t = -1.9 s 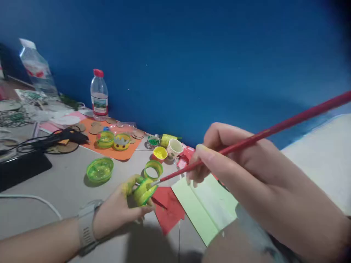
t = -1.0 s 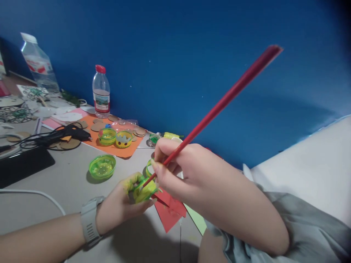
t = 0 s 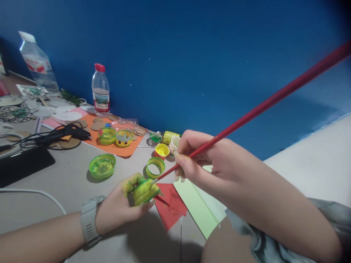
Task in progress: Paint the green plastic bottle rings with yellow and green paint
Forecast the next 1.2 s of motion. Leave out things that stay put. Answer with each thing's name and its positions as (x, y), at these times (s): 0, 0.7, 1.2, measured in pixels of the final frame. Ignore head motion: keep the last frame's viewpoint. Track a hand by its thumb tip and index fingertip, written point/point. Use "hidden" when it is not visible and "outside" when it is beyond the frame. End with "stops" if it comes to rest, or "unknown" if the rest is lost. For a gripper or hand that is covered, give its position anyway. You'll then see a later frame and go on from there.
red paintbrush: (211, 142) (198, 132) (226, 135)
right hand: (183, 160)/(184, 166) (172, 155)/(182, 163) (200, 141)/(203, 152)

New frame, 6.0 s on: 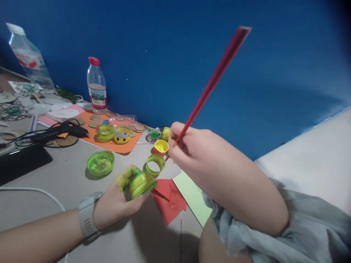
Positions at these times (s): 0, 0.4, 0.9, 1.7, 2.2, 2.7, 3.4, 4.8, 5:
red paintbrush: (191, 119) (227, 125) (203, 111) (176, 121) (176, 121) (177, 121) (219, 132) (198, 125) (198, 125)
left hand: (151, 189)/(142, 182) (153, 189)/(145, 177) (153, 188)/(142, 177) (153, 188)/(149, 184) (155, 189)/(154, 182) stops
right hand: (177, 143)/(184, 154) (197, 127)/(200, 145) (183, 121)/(186, 132) (170, 126)/(169, 130) (170, 126)/(167, 130) (171, 124)/(168, 129) (200, 119)/(205, 147) (175, 136)/(177, 151) (176, 133)/(178, 149)

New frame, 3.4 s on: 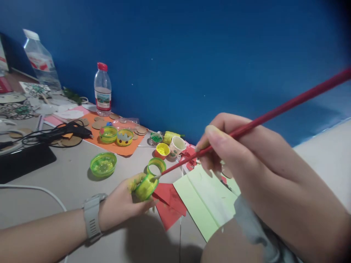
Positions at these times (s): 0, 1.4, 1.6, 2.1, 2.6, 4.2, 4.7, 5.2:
red paintbrush: (225, 140) (204, 132) (204, 131) (202, 131) (197, 129) hidden hidden (212, 178)
left hand: (159, 196)/(156, 186) (157, 197)/(156, 185) (157, 198)/(156, 183) (155, 197)/(153, 188) (157, 197)/(153, 189) (155, 207)/(155, 180) (154, 208)/(155, 185) (155, 215)/(157, 191)
right hand: (207, 127)/(211, 153) (182, 141)/(183, 156) (182, 139)/(184, 154) (182, 136)/(180, 149) (181, 134)/(179, 148) unknown

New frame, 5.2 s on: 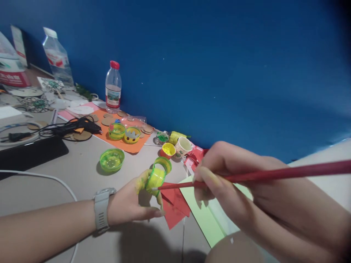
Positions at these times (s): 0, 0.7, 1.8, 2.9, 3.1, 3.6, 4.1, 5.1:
red paintbrush: (230, 179) (221, 168) (234, 143) (187, 130) (185, 129) (185, 130) (185, 129) (224, 122)
green and yellow plastic bottle ring: (155, 180) (155, 188) (153, 187) (151, 178) (151, 180) (153, 182) (153, 186) (150, 182)
left hand: (163, 212)/(165, 189) (162, 215)/(166, 191) (162, 197)/(161, 189) (165, 189)/(158, 182) (165, 190)/(157, 184) (166, 197)/(156, 185) (166, 199)/(161, 191) (165, 190)/(158, 186)
right hand: (204, 176)/(202, 192) (210, 164)/(208, 184) (215, 142)/(213, 156) (183, 131)/(180, 136) (182, 131)/(179, 136) (180, 133)/(179, 138) (180, 133)/(178, 138) (215, 121)/(213, 130)

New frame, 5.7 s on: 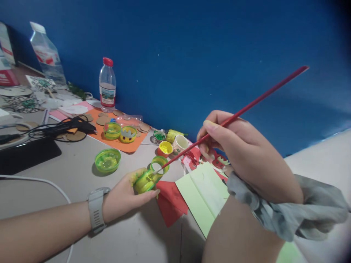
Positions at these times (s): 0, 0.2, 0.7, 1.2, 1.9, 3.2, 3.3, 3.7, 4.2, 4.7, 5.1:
red paintbrush: (222, 126) (218, 126) (225, 132) (221, 136) (214, 143) (210, 140) (210, 140) (212, 139) (210, 137) stops
green and yellow plastic bottle ring: (146, 181) (146, 181) (143, 180) (141, 176) (144, 177) (145, 178) stops
left hand: (161, 189)/(160, 176) (161, 189)/(160, 177) (158, 187)/(157, 178) (155, 185)/(147, 181) (158, 185)/(155, 178) (159, 186)/(157, 180) (159, 185)/(157, 180) (159, 186)/(157, 179) (159, 187)/(155, 182) (159, 186)/(157, 181) (160, 186)/(157, 180)
right hand: (204, 122)/(206, 138) (199, 126)/(200, 142) (205, 127)/(202, 145) unknown

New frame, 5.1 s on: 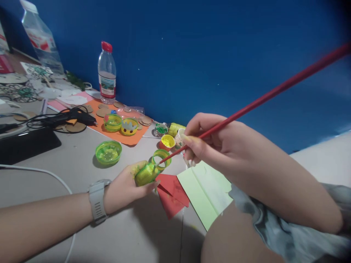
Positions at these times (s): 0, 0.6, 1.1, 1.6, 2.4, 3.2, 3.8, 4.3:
red paintbrush: (218, 127) (216, 124) (222, 128) (246, 144) (208, 139) (208, 137) (207, 137) (211, 134)
left hand: (161, 180)/(159, 174) (163, 183)/(159, 180) (162, 182)/(158, 178) (162, 185)/(154, 178) (166, 187)/(157, 183) (168, 187)/(160, 182) (164, 187)/(157, 182) (164, 189)/(153, 186)
right hand: (188, 140)/(186, 148) (188, 131)/(192, 149) (199, 128)/(200, 151) (215, 138)/(221, 162) (175, 145)/(189, 166) (168, 149)/(182, 166) (179, 142)/(188, 161) (186, 139)/(194, 160)

